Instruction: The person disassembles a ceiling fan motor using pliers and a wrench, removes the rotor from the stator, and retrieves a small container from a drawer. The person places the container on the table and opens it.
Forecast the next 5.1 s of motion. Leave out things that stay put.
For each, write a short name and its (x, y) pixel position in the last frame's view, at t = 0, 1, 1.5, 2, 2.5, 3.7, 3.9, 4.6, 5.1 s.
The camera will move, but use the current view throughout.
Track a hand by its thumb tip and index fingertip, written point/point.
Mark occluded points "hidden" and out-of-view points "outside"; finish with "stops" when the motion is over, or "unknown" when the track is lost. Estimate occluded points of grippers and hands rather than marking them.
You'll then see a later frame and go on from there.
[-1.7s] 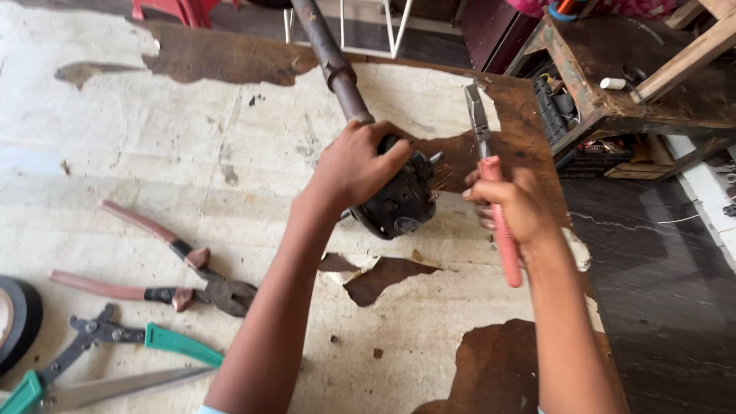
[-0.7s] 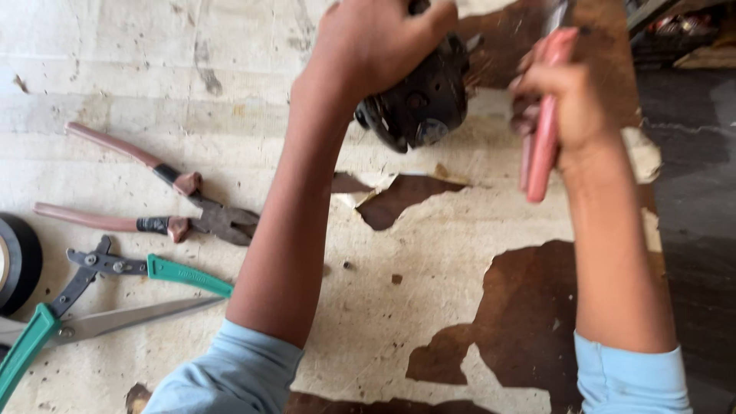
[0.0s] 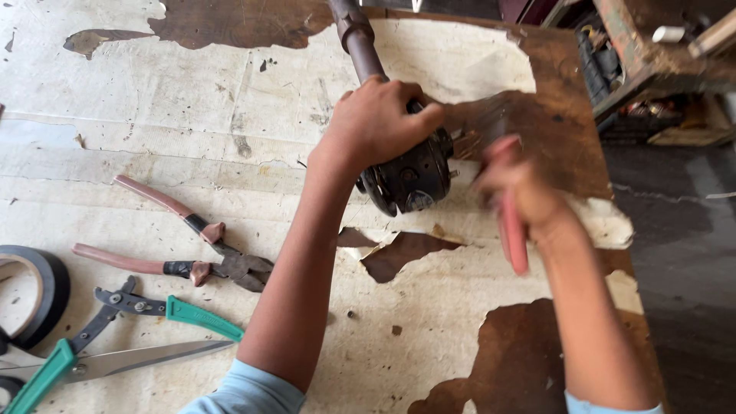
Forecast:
red-handled long-nose pliers: (506, 184) (485, 187) (471, 175) (462, 208) stops
fan motor housing with stator and stand: (412, 167) (408, 174) (407, 171) (406, 168) (425, 157) (435, 153) (433, 153) (428, 154) (431, 148)
black vented motor end cover: (377, 193) (366, 204) (362, 197) (362, 196) (381, 187) (395, 170) (389, 162) (378, 161) (385, 160)
left hand: (433, 110)/(418, 109) (441, 105)/(414, 129) (457, 104)/(407, 124) (438, 94)/(406, 116) (383, 21)/(399, 49) (407, 214)/(384, 93) (407, 214)/(375, 95) (403, 217)/(371, 104) (401, 213)/(369, 99)
right hand: (487, 183)/(490, 161) (464, 192)/(465, 175) (463, 200)/(482, 173) (446, 147)/(432, 133) (462, 143)/(445, 147) (468, 147)/(457, 154) (467, 147)/(458, 154) (462, 149)/(456, 136) (410, 178)/(437, 99)

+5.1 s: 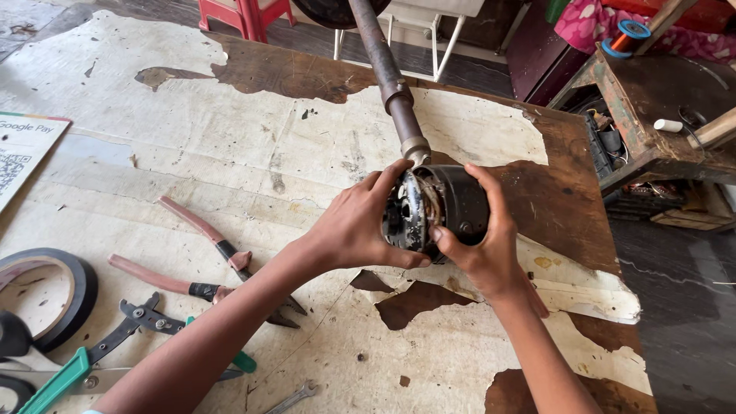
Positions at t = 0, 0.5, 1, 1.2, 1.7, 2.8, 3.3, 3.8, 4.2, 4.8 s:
fan motor housing with stator and stand: (454, 207) (450, 206) (452, 212) (452, 213) (456, 209) (453, 208) (452, 207) (440, 206) (439, 208) (432, 210)
black vented motor end cover: (407, 212) (406, 212) (394, 213) (374, 212) (314, 192) (221, 173) (207, 175) (202, 171) stops
rotor with shaft: hidden hidden (416, 214) (396, 216) (338, 202) (247, 173) (234, 170) (229, 167) stops
left hand: (421, 262)/(401, 156) (420, 260)/(400, 155) (410, 265)/(394, 162) (388, 263)/(379, 165) (319, 245)/(340, 149) (227, 216)/(232, 120) (213, 209)/(216, 121) (207, 204)/(210, 121) (205, 201)/(208, 126) (206, 205)/(206, 126)
right hand: (434, 231)/(463, 164) (420, 231)/(463, 166) (434, 226)/(473, 173) (445, 224)/(479, 173) (456, 223)/(489, 172) (461, 220)/(492, 172) (463, 221)/(493, 173) (446, 222)/(478, 171) (452, 223)/(479, 179) (453, 222)/(476, 185)

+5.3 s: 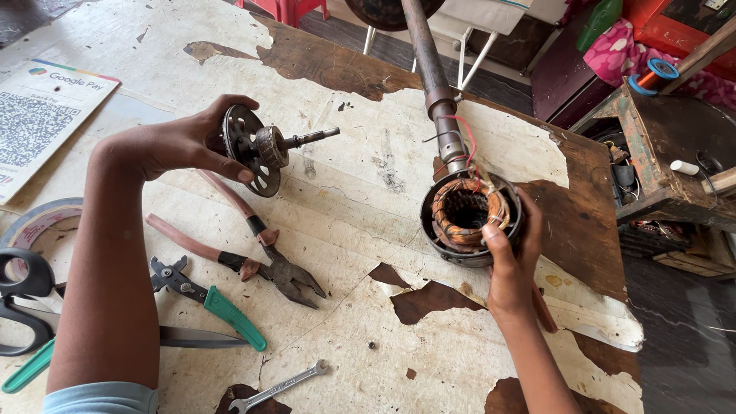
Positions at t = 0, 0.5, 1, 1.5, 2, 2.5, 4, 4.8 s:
fan motor housing with stator and stand: (470, 216) (468, 216) (468, 217) (456, 220) (372, 312) (349, 330) (345, 322) (345, 322)
black vented motor end cover: (250, 151) (252, 150) (240, 155) (238, 159) (239, 156) (223, 140) (248, 151) (278, 122)
rotor with shaft: (273, 146) (274, 148) (260, 145) (256, 149) (257, 147) hidden (268, 145) (316, 136)
left hand: (249, 181)/(257, 104) (247, 163)/(259, 97) (248, 108)/(252, 106) (262, 112)/(250, 119) (260, 110)/(249, 119) (332, 113)/(317, 84) (253, 105)/(241, 122) (270, 61)/(273, 57)
right hand: (491, 228)/(512, 189) (487, 230)/(509, 193) (487, 230)/(507, 195) (472, 242)/(487, 192) (374, 344)/(420, 283) (339, 368)/(382, 277) (370, 199)/(368, 173) (361, 199)/(400, 134)

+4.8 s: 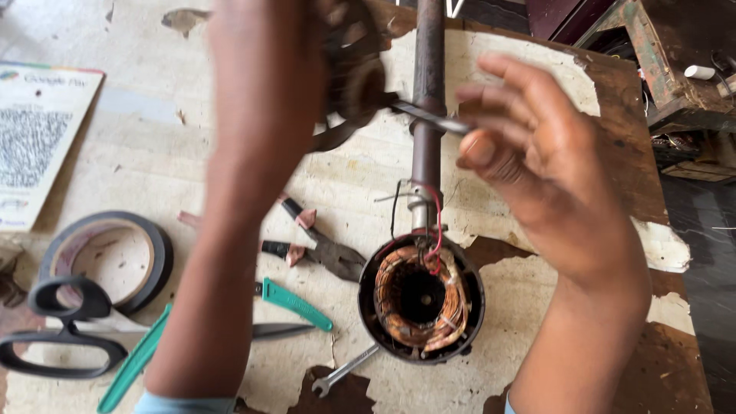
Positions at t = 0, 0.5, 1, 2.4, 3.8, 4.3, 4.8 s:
black vented motor end cover: (339, 75) (433, 46) hidden (607, 99) (343, 87) (284, 127) (284, 127)
rotor with shaft: (368, 90) (460, 80) (487, 135) (570, 56) (615, 101) (546, 132) (452, 154)
left hand: (313, 4)/outside outside (488, 58)/(530, 0) (560, 227)/outside (354, 125)/(323, 72) (366, 79)/(339, 45) (440, 229)/(440, 107)
right hand: (469, 149)/(474, 73) (457, 109)/(477, 69) (519, 69)/(497, 79) (590, 96)/(628, 45) (719, 98)/outside (544, 172)/(575, 30) (449, 164)/(493, 45)

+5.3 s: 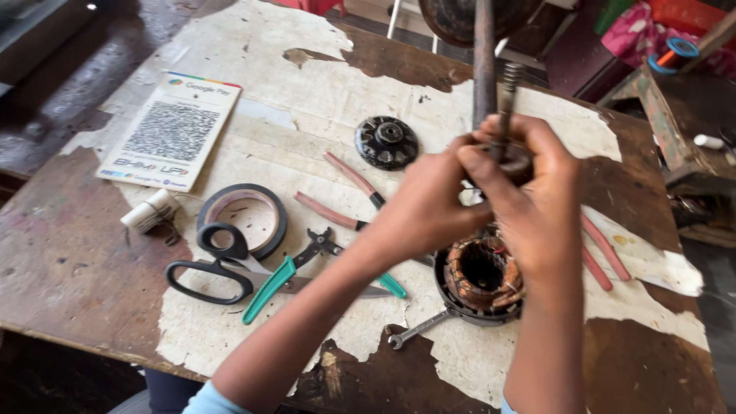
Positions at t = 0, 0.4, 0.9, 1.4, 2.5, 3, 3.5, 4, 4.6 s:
rotor with shaft: (501, 159) (509, 146) (394, 128) (421, 178) (419, 183) stops
left hand: (505, 199)/(496, 146) (504, 177)/(492, 133) (383, 149)/(379, 131) (397, 180)/(409, 168) (402, 181)/(403, 180) (402, 178)/(403, 169) (333, 215)/(332, 188) (193, 233)/(168, 206) (57, 205)/(37, 190)
right hand: (467, 149)/(491, 123) (487, 149)/(503, 108) (533, 138)/(572, 82) (566, 132)/(606, 83) (503, 161)/(513, 124) (475, 177)/(479, 149) (342, 238)/(342, 206) (309, 257)/(315, 215) (35, 223)/(41, 183)

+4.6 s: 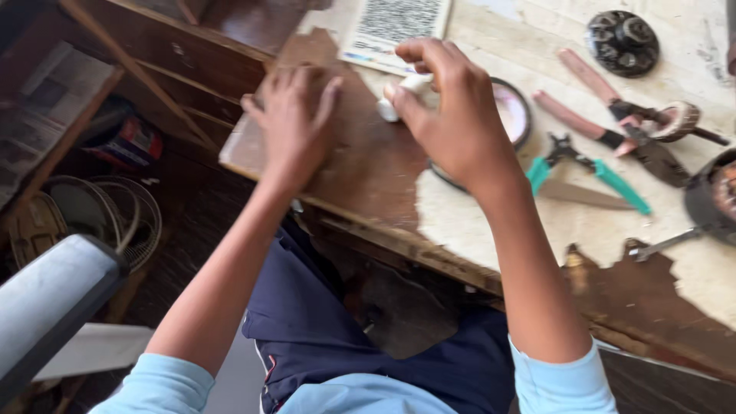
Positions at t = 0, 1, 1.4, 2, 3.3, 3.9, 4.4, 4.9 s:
wooden drawer: (195, 101) (195, 101) (195, 101) (236, 94) (251, 111) (264, 129) (243, 129) (187, 131)
left hand: (341, 87)/(318, 70) (207, 52)/(185, 22) (218, 59)/(216, 57) (245, 80)/(254, 81) (258, 113)/(261, 114) (264, 125)/(262, 125) (209, 152)/(224, 159) (160, 146)/(150, 151)
right hand: (391, 93)/(400, 54) (204, 36)/(220, 20) (222, 65)/(237, 54) (200, 64)/(211, 54) (199, 68)/(206, 58) (219, 89)/(225, 78) (248, 135)/(252, 124) (217, 148)/(224, 138)

